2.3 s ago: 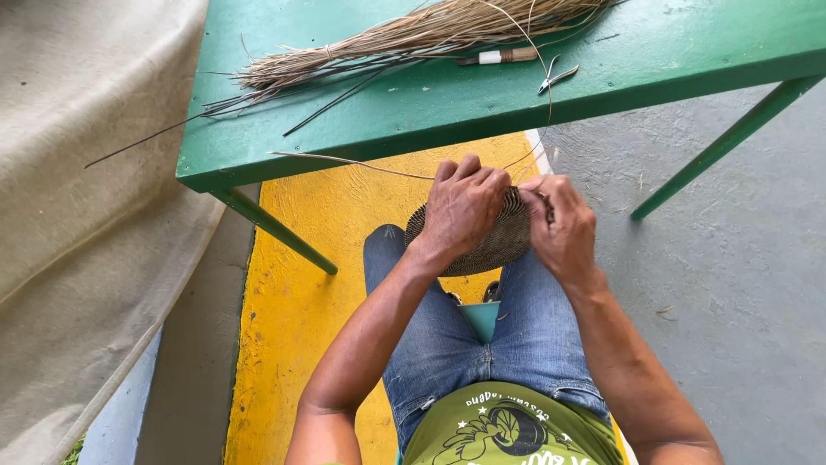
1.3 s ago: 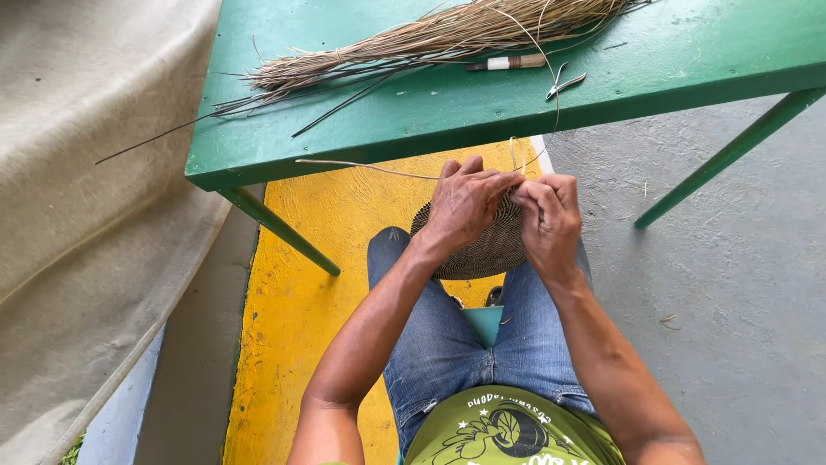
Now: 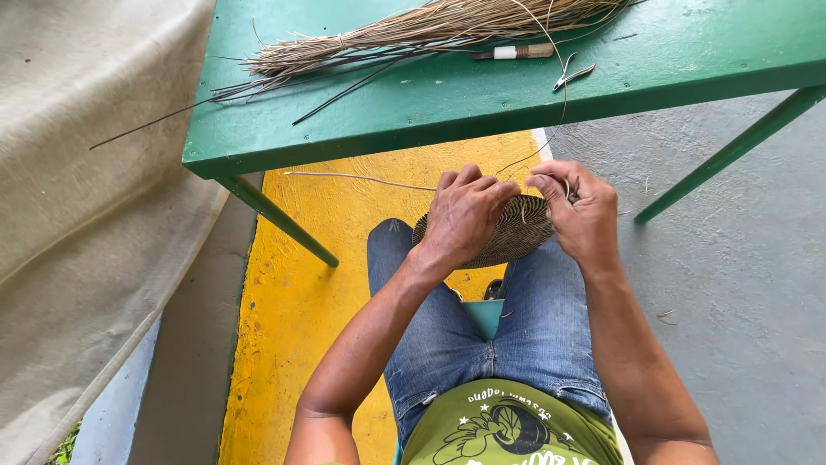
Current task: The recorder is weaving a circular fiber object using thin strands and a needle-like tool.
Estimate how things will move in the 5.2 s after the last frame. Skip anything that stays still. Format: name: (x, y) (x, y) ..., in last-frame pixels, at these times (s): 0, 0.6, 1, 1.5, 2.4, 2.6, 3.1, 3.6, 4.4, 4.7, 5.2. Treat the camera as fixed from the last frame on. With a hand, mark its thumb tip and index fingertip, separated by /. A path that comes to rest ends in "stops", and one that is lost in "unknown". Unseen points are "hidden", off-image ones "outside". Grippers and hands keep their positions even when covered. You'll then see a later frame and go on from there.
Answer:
round woven fiber disc: (490, 232) (491, 234) (491, 233) (490, 233) (489, 232) (490, 234) (491, 232) (492, 233) (499, 240) (502, 242) (503, 245)
needle-like awl with dark handle: (570, 195) (567, 198) (565, 200) (562, 203) (552, 217) (542, 221) (540, 245) (560, 241) (575, 232) (575, 230) hidden
thin pale weaving strand: (527, 214) (541, 225) (542, 225) (531, 221) (519, 168) (524, 171) (527, 178) (527, 204) (532, 255) (537, 255) (539, 262)
left hand: (507, 203)/(515, 188) (509, 209)/(511, 191) (509, 212)/(510, 197) (511, 209)/(508, 196) (507, 205)/(526, 188) (510, 206)/(523, 186) (512, 208)/(526, 185) (511, 213)/(528, 188) (498, 224)/(504, 211) (501, 238)/(500, 222) (504, 250)/(501, 235)
right hand: (536, 180)/(538, 170) (534, 188)/(538, 177) (531, 193)/(534, 182) (530, 192)/(536, 170) (531, 196)/(541, 190) (519, 204)/(533, 198) (520, 223)/(529, 221) (532, 217)/(534, 214) (541, 208)/(544, 199) (541, 212)/(543, 202) (528, 229)/(530, 218)

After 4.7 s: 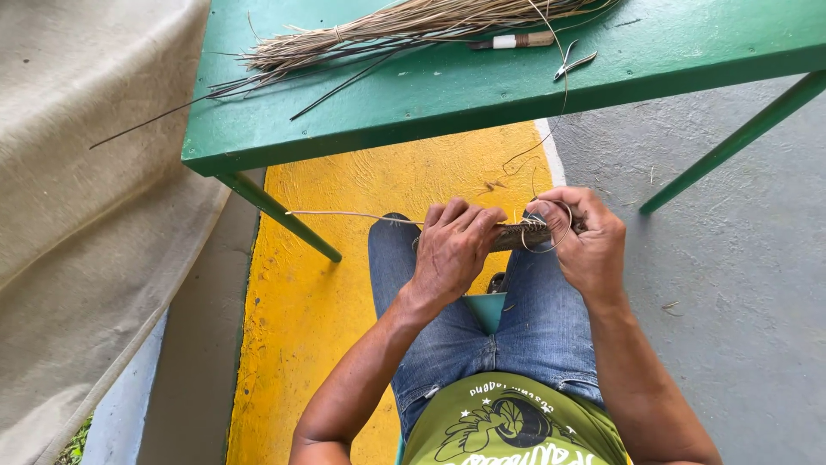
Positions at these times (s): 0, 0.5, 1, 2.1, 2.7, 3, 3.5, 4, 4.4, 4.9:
round woven fiber disc: (502, 238) (503, 241) (504, 242) (487, 253) (483, 252) (483, 251) (482, 254) (483, 253) (500, 232) (498, 228)
needle-like awl with dark handle: (576, 225) hidden hidden hidden hidden hidden hidden (552, 280) (579, 207) (567, 187)
thin pale weaving strand: (537, 251) (539, 258) (539, 262) (536, 290) (526, 290) (524, 287) (522, 290) (521, 290) (556, 193) (553, 146)
left hand: (501, 234)/(500, 217) (504, 246)/(500, 230) (503, 248)/(498, 237) (487, 276)/(449, 280) (485, 270)/(451, 277) (486, 265)/(458, 253) (494, 271)/(463, 272) (485, 271)/(474, 260) (502, 209)/(511, 192) (511, 184)/(507, 184)
right hand: (541, 206)/(543, 196) (528, 224)/(531, 212) (535, 229)/(538, 208) (531, 269)/(523, 257) (519, 264)/(516, 255) (518, 264)/(515, 254) (516, 264)/(513, 253) (516, 268)/(524, 251) (540, 199)/(546, 190) (536, 173)/(544, 172)

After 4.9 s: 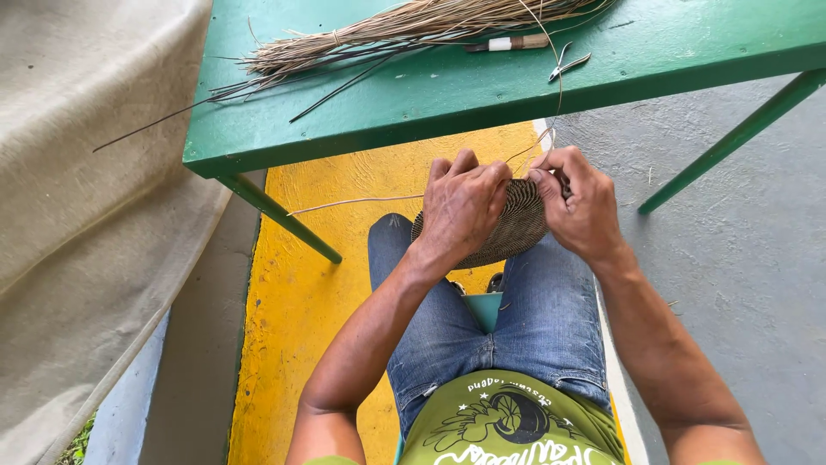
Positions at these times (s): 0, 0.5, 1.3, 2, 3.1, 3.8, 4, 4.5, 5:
needle-like awl with dark handle: (563, 185) (566, 157) (582, 225) (581, 227) (564, 230) (626, 228) (570, 220) (567, 219) hidden
thin pale weaving strand: (549, 145) (518, 152) (537, 192) (545, 200) (527, 217) (527, 231) (527, 235) (535, 236) (540, 236)
left hand: (508, 182)/(503, 182) (498, 184)/(523, 166) (513, 191)/(535, 166) (513, 207)/(517, 201) (489, 223)/(493, 206) (499, 218)/(492, 210) (502, 222)/(494, 215) (506, 227)/(496, 218) (509, 228)/(505, 216)
right hand: (532, 171)/(540, 170) (536, 147)/(542, 140) (555, 199)/(567, 194) (570, 185)/(573, 188) (533, 225)/(530, 208) (599, 194)/(605, 189) (536, 200)/(539, 186) (531, 208)/(531, 197) (529, 213)/(522, 208)

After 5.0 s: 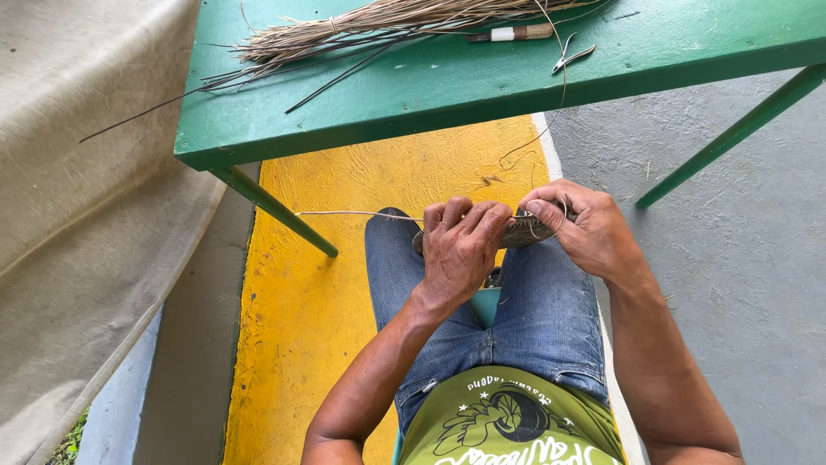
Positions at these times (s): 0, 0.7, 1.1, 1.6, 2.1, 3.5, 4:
needle-like awl with dark handle: hidden hidden hidden (565, 237) (573, 255) (574, 214) (575, 211)
thin pale weaving strand: (542, 232) (555, 223) (556, 225) (558, 182) (532, 214) (540, 226) (539, 224)
left hand: (512, 225)/(508, 212) (517, 224)/(510, 216) (516, 224)/(509, 218) (518, 199)/(520, 187) (518, 202)/(513, 198) (505, 215)/(511, 202) (513, 218)/(509, 207)
right hand: (531, 209)/(525, 204) (529, 208)/(528, 210) (531, 209)/(527, 215) (546, 218)/(550, 214) (541, 227)/(552, 223) (536, 195)/(533, 185) (543, 191)/(550, 182)

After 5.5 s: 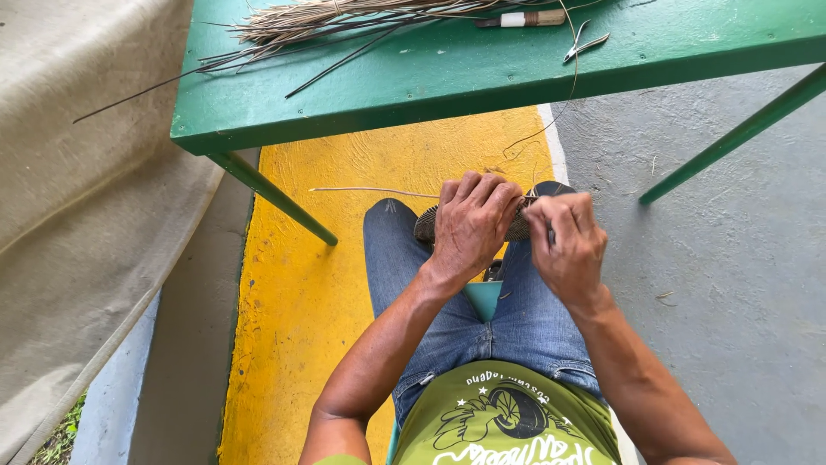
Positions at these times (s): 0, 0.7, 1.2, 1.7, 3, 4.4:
needle-like awl with dark handle: (550, 235) (606, 263) (599, 214) (580, 209) (555, 228) (570, 237)
thin pale weaving strand: (530, 196) (548, 219) (541, 221) (543, 218) (536, 220) (551, 192)
left hand: (522, 201)/(516, 193) (526, 212)/(517, 205) (512, 215)/(516, 194) (513, 218)/(512, 205) (514, 225)/(513, 212) (533, 194)/(530, 185)
right hand: (527, 211)/(536, 209) (575, 230)/(587, 227) (574, 186)/(572, 178) (547, 191)/(553, 183) (537, 229)/(538, 216) (538, 217)/(549, 211)

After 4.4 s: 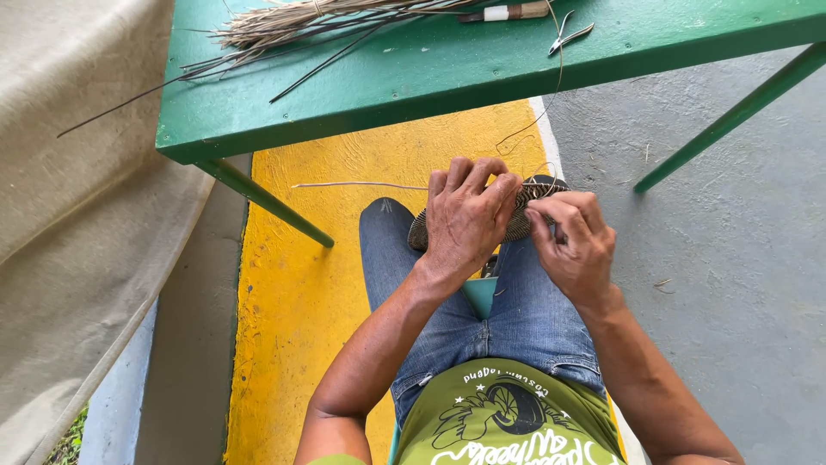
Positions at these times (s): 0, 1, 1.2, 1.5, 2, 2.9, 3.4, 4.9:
needle-like awl with dark handle: (559, 232) (573, 182) (571, 184) (567, 189) (577, 207) (550, 218) (558, 240) (581, 212)
thin pale weaving strand: (538, 189) (548, 182) (552, 185) (544, 191) (546, 178) (522, 171) (528, 204) (537, 206)
left hand: (520, 191)/(516, 182) (503, 199)/(520, 177) (515, 199)/(518, 184) (517, 202)/(519, 189) (522, 206)/(520, 195) (516, 205)/(533, 181) (516, 210)/(536, 184) (506, 224)/(511, 193)
right hand: (526, 214)/(536, 207) (536, 173)/(535, 161) (535, 178)/(533, 172) (534, 186)/(530, 190) (546, 188)/(555, 182) (522, 199)/(534, 193) (525, 222)/(541, 207) (544, 194)/(542, 182)

